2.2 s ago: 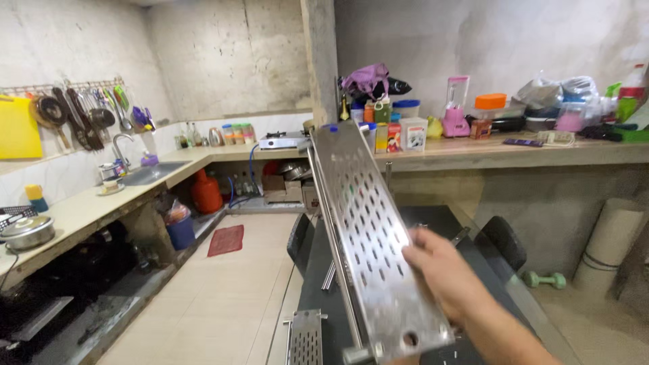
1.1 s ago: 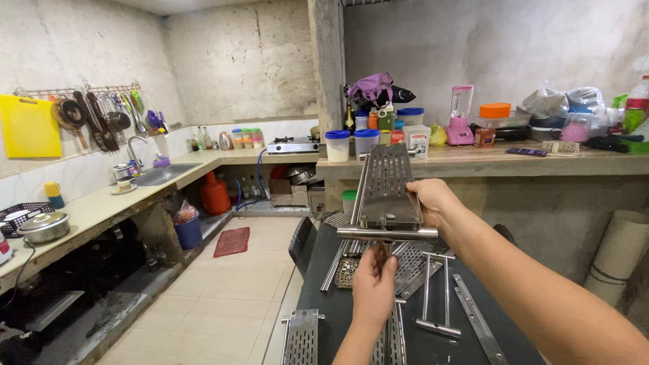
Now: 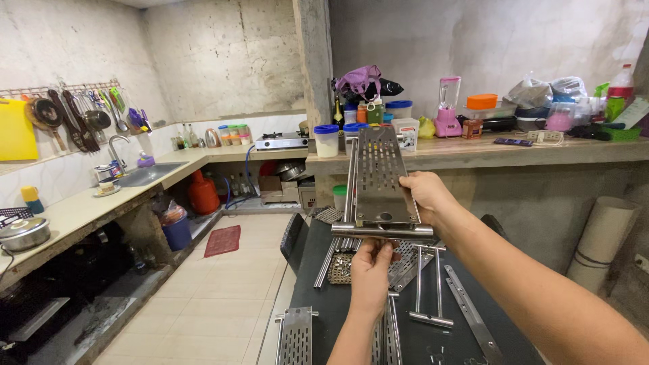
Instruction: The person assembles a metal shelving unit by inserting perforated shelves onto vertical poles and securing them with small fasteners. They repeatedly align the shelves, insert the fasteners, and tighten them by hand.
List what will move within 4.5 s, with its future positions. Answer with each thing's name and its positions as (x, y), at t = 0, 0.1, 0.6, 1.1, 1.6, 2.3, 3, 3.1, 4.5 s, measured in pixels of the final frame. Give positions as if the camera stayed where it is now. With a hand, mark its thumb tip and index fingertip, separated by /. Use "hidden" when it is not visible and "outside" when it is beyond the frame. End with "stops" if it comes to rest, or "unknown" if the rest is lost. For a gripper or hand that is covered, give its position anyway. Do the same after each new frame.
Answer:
perforated steel shelf with side rail and end bars: (381, 174) (381, 173) (380, 187) (381, 190) (382, 188) (386, 191) (381, 195) (380, 197) (344, 197)
steel rack base shelf with two upright poles: (384, 337) (385, 337) (388, 335) (390, 340) (386, 343) (389, 349) (394, 355) (396, 355) (403, 346)
left hand: (389, 245)/(394, 237) (389, 245)/(393, 236) (371, 225)/(390, 235) (375, 223)/(393, 233) (383, 235)/(394, 234) (394, 240)/(397, 234) (381, 239)/(389, 238) (371, 236)/(382, 236) (295, 233)/(308, 232)
right hand: (401, 178)/(400, 184) (401, 178)/(400, 183) (399, 184)/(396, 191) (412, 184)/(402, 200) (411, 227)/(405, 225) (414, 231)/(407, 226) (407, 244)/(400, 231) (400, 253)/(396, 228) (394, 299)/(385, 280)

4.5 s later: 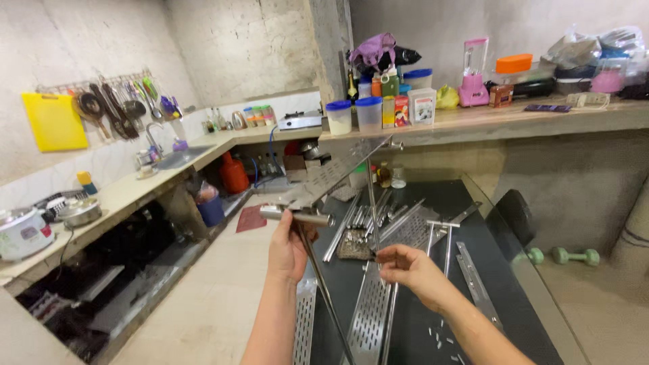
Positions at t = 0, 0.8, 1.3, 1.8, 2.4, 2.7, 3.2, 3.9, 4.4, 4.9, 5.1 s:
perforated steel shelf with side rail and end bars: (335, 174) (347, 175) (353, 178) (354, 177) (356, 123) (351, 147) (349, 154) (313, 123) (373, 143) (375, 149) (357, 160)
steel rack base shelf with two upright poles: (370, 316) (359, 317) (348, 319) (338, 321) (342, 313) stops
left hand: (287, 209)/(300, 209) (305, 212)/(319, 217) (320, 214)/(334, 222) (335, 223)/(343, 224) (311, 208)/(338, 207) (293, 137)/(315, 135) (337, 170)/(332, 150) (351, 161)/(344, 140) (351, 179)/(354, 172) (280, 187)/(310, 191) (298, 194)/(317, 197)
right hand: (382, 275)/(377, 256) (392, 275)/(386, 263) (373, 193)/(358, 212) (364, 188)/(364, 191) (398, 157)/(379, 144) (421, 157)/(396, 153) (423, 144)/(422, 137) (366, 141)/(356, 148) (414, 134)/(407, 136) (408, 146)/(401, 146) (401, 151)/(395, 152)

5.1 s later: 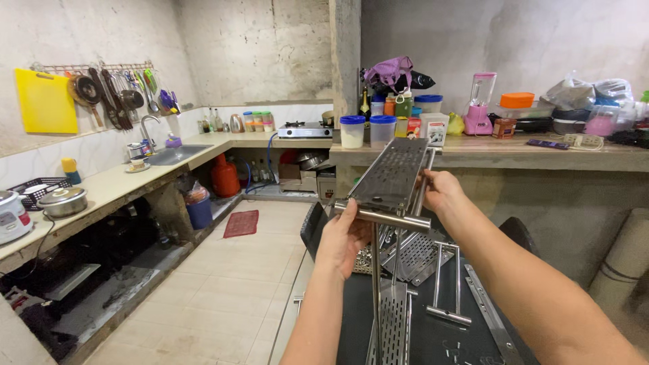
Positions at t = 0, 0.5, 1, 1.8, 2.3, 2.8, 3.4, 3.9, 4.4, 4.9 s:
perforated steel shelf with side rail and end bars: (394, 172) (389, 176) (402, 173) (398, 183) (397, 178) (385, 181) (392, 181) (393, 182) (393, 201) (405, 194)
steel rack base shelf with two upright poles: (389, 326) (389, 326) (389, 326) (387, 329) (381, 332) (377, 336) (375, 338) (374, 336) (377, 337) (381, 342)
left hand: (352, 201)/(364, 205) (361, 210)/(367, 207) (364, 212)/(368, 208) (374, 211)/(377, 205) (387, 227)/(389, 216) (390, 230)/(394, 216) (388, 228)/(394, 219) (388, 227)/(394, 215) (399, 226)/(406, 213) (413, 230)/(421, 215)
right hand: (428, 168)/(422, 169) (420, 168)/(413, 170) (437, 173)/(431, 175) (403, 233)/(404, 208) (401, 232)/(404, 208) (393, 232)/(394, 210) (400, 228)/(402, 208) (400, 234)/(403, 209) (407, 235)/(415, 214) (424, 236)/(434, 218)

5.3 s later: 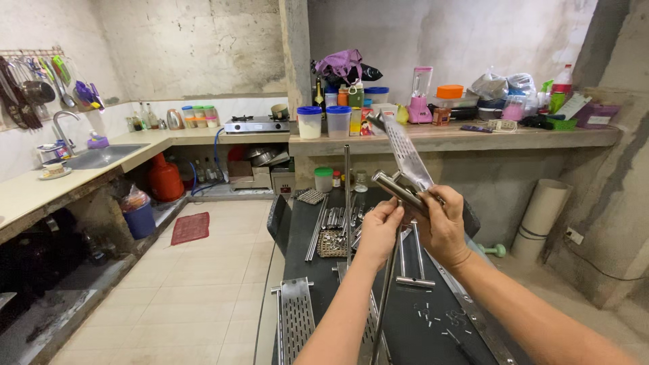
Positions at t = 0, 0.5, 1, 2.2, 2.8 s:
perforated steel shelf with side rail and end bars: (406, 154) (402, 157) (395, 160) (364, 191) (347, 192)
steel rack base shelf with two upright poles: (373, 316) (375, 316) (375, 314) (359, 312) (359, 312)
left hand: (402, 209)/(405, 198) (401, 208)/(405, 205) (393, 209)/(400, 207) (292, 225)/(308, 223) (274, 221)/(289, 208)
right hand: (415, 209)/(422, 192) (422, 208)/(415, 184) (422, 211)/(405, 190) (368, 183)/(361, 175) (386, 175)/(384, 175)

